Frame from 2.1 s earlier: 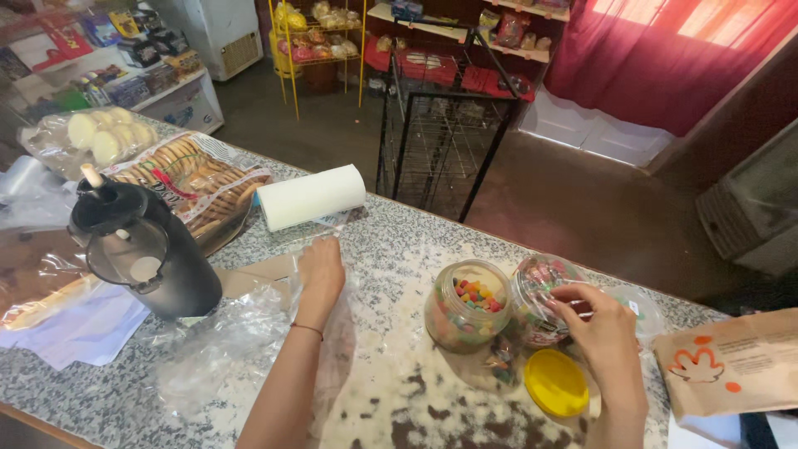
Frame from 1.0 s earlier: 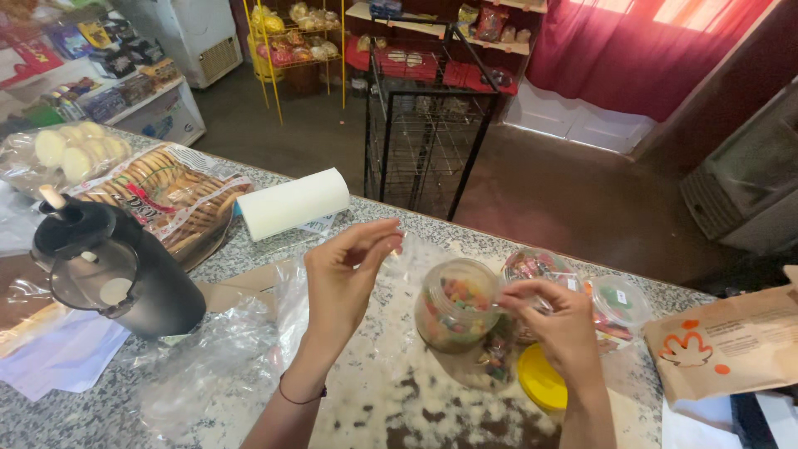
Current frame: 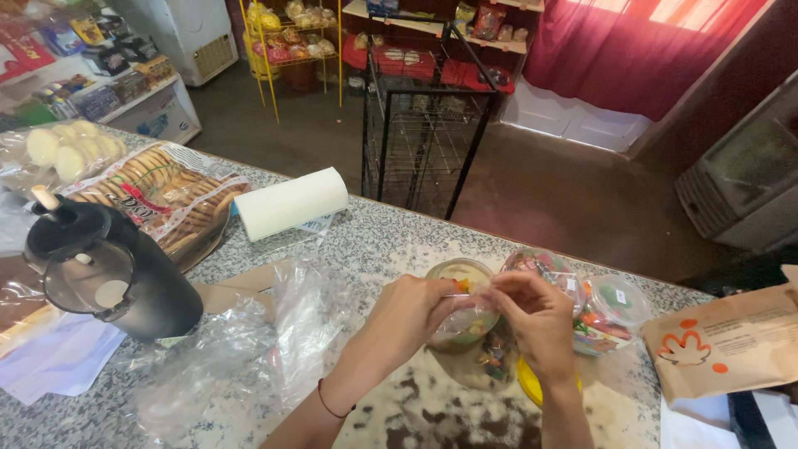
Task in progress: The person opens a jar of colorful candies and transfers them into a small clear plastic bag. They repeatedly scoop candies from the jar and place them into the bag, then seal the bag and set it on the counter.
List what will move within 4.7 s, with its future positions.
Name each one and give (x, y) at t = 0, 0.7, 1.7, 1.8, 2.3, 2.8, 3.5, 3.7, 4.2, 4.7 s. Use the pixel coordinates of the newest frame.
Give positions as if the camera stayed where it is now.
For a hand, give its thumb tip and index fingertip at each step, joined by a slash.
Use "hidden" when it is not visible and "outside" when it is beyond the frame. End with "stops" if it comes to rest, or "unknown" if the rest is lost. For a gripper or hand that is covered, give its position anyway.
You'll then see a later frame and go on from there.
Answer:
small clear plastic bag: (459, 314) (451, 297) (453, 296) (453, 296) (446, 313) (456, 313) (457, 319) (449, 320) (442, 320) (442, 316)
orange gummy candy: hidden hidden hidden hidden (502, 279) (485, 281) hidden hidden hidden hidden
left hand: (459, 297)/(437, 317) (446, 280)/(441, 295) (455, 290)/(465, 271) (458, 287)/(457, 267) (459, 282)/(457, 296) (469, 297)/(471, 276) (465, 313)/(469, 305) (448, 294)/(453, 292) (420, 294)/(437, 296) (413, 294)/(441, 292)
right hand: (484, 295)/(490, 281) (472, 294)/(474, 286) (464, 294)/(459, 294) (462, 296)/(458, 297) (501, 284)/(501, 275) (490, 292)/(487, 270) (489, 285)/(493, 270) (495, 277)/(489, 265) (451, 292)/(451, 294) (451, 294)/(457, 291)

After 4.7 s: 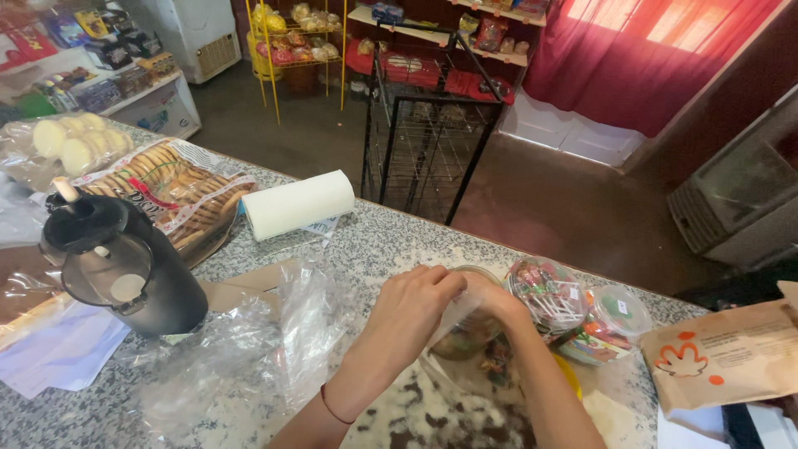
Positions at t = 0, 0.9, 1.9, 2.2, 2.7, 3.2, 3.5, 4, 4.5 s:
left hand: (421, 299)/(449, 298) (440, 293)/(452, 297) (455, 296)/(461, 288) (442, 301)/(444, 304) (411, 314)/(444, 309) (417, 316)/(445, 307) (408, 323)/(441, 311) (417, 329)/(450, 306) (428, 312)/(453, 305)
right hand: (454, 301)/(459, 298) (493, 285)/(500, 272) (477, 302)/(467, 284) (485, 290)/(482, 276) (460, 303)/(463, 300) (454, 304)/(463, 300) (458, 302)/(449, 306) (482, 292)/(474, 280) (482, 290)/(470, 281)

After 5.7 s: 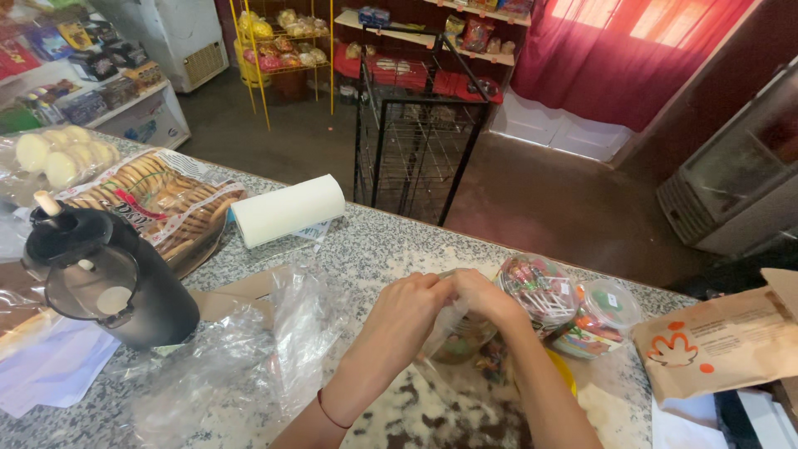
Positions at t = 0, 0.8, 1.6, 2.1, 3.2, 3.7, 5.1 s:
left hand: (415, 307)/(444, 301) (425, 324)/(442, 311) (424, 316)/(442, 309) (413, 324)/(437, 313) (416, 338)/(464, 293) (427, 350)/(442, 308) (427, 303)/(437, 302)
right hand: (459, 310)/(463, 297) (478, 298)/(478, 299) (478, 285)/(476, 283) (476, 289)/(474, 288) (483, 309)/(456, 299) (461, 302)/(459, 297) (487, 270)/(489, 263)

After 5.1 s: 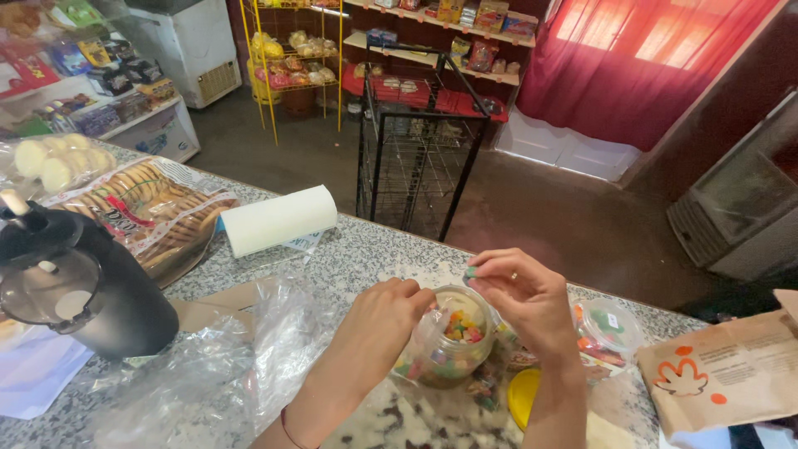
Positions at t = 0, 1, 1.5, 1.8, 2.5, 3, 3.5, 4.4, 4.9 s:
left hand: (412, 319)/(422, 318) (402, 319)/(416, 321) (403, 324)/(424, 321) (406, 324)/(420, 325) (401, 330)/(423, 328) (411, 325)/(426, 327) (409, 329)/(423, 330) (397, 328)/(420, 329) (396, 328)/(418, 329)
right hand: (473, 285)/(474, 276) (454, 298)/(446, 298) (450, 324)/(447, 322) (451, 323)/(448, 318) (452, 325)/(455, 317) (469, 282)/(471, 271) (462, 293)/(452, 269) (461, 319)/(451, 327) (448, 324)/(442, 318)

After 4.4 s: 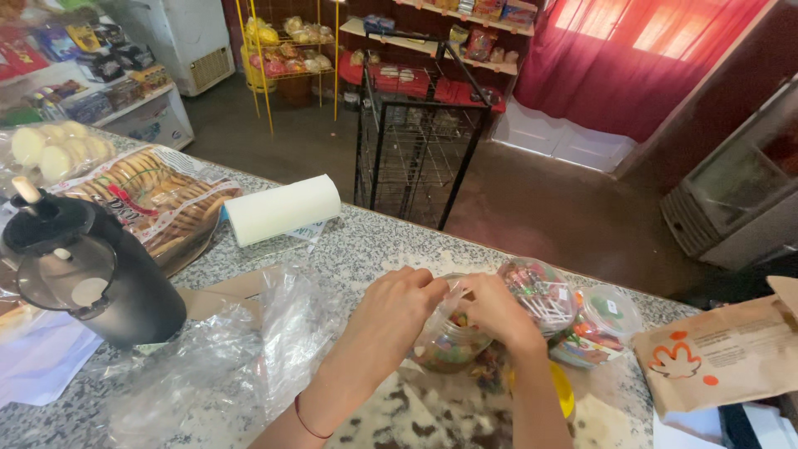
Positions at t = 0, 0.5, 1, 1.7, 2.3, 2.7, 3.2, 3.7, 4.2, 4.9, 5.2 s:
green gummy candy: hidden hidden hidden hidden (470, 271) (453, 272) hidden hidden hidden hidden hidden
right hand: (464, 305)/(454, 313) (451, 310)/(445, 305) (457, 306)/(452, 304) (472, 279)/(465, 272) (467, 278)/(463, 269) (455, 280)/(454, 271) (473, 276)/(469, 271) (457, 310)/(454, 312) (465, 313)/(466, 311) (470, 281)/(472, 267) (477, 277)/(491, 263)

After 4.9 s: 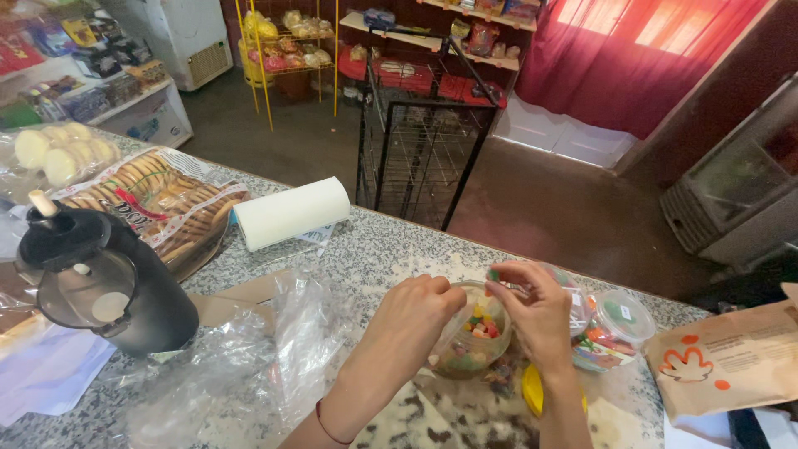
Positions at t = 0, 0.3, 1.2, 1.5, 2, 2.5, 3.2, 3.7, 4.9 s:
left hand: (419, 323)/(442, 323) (425, 321)/(442, 324) (425, 347)/(449, 321) (426, 323)/(449, 320) (429, 321)/(449, 320) (428, 322)/(446, 325) (435, 338)/(444, 331) (434, 326)/(448, 327) (428, 325)/(453, 321)
right hand: (485, 287)/(487, 272) (495, 285)/(510, 272) (483, 290)/(480, 276) (493, 287)/(480, 274) (488, 293)/(481, 288) (477, 320)/(484, 319) (474, 316)/(468, 315) (493, 293)/(498, 290) (476, 294)/(473, 291)

